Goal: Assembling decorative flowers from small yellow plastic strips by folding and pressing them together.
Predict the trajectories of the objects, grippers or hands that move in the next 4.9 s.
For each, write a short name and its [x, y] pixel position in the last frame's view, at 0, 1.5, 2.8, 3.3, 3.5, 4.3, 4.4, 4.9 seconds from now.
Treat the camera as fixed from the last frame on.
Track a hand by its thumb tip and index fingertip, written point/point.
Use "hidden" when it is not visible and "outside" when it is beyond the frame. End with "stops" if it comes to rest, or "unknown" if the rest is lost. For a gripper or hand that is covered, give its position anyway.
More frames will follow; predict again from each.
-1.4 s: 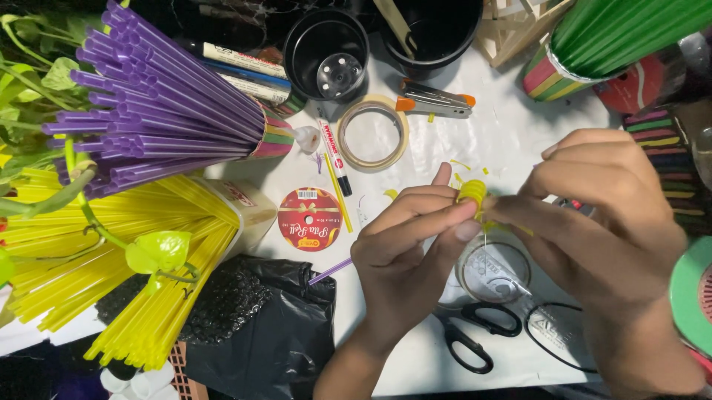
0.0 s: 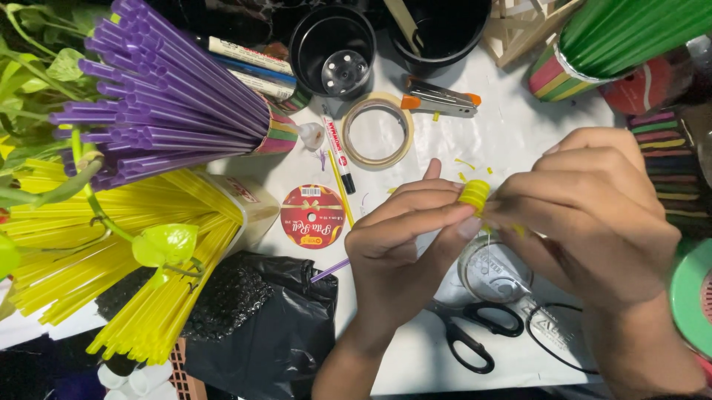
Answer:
folded yellow plastic strip flower: [475, 196] [485, 208] [481, 199] [484, 199] [487, 201] [494, 221] [494, 224] [500, 226]
left hand: [473, 223]/[471, 213] [483, 236]/[482, 230] [482, 225]/[480, 216] [478, 227]/[482, 218] [481, 225]/[484, 218] [481, 237]/[478, 233] [480, 239]/[477, 234] [483, 237]/[483, 214]
right hand: [494, 215]/[482, 210] [523, 222]/[496, 220] [517, 223]/[501, 213] [520, 200]/[492, 214] [520, 207]/[499, 215] [498, 248]/[516, 237] [492, 282]/[517, 241] [511, 248]/[510, 220]

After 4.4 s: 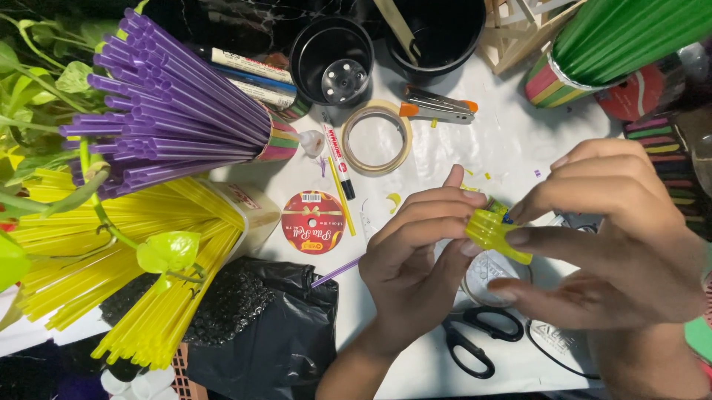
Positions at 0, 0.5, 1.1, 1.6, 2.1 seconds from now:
left hand: [474, 243]/[471, 238] [478, 241]/[477, 218] [475, 234]/[478, 211] [474, 238]/[478, 203] [465, 230]/[477, 213]
right hand: [487, 285]/[511, 244] [506, 252]/[504, 224] [510, 224]/[495, 213] [490, 232]/[497, 220] [486, 237]/[500, 226]

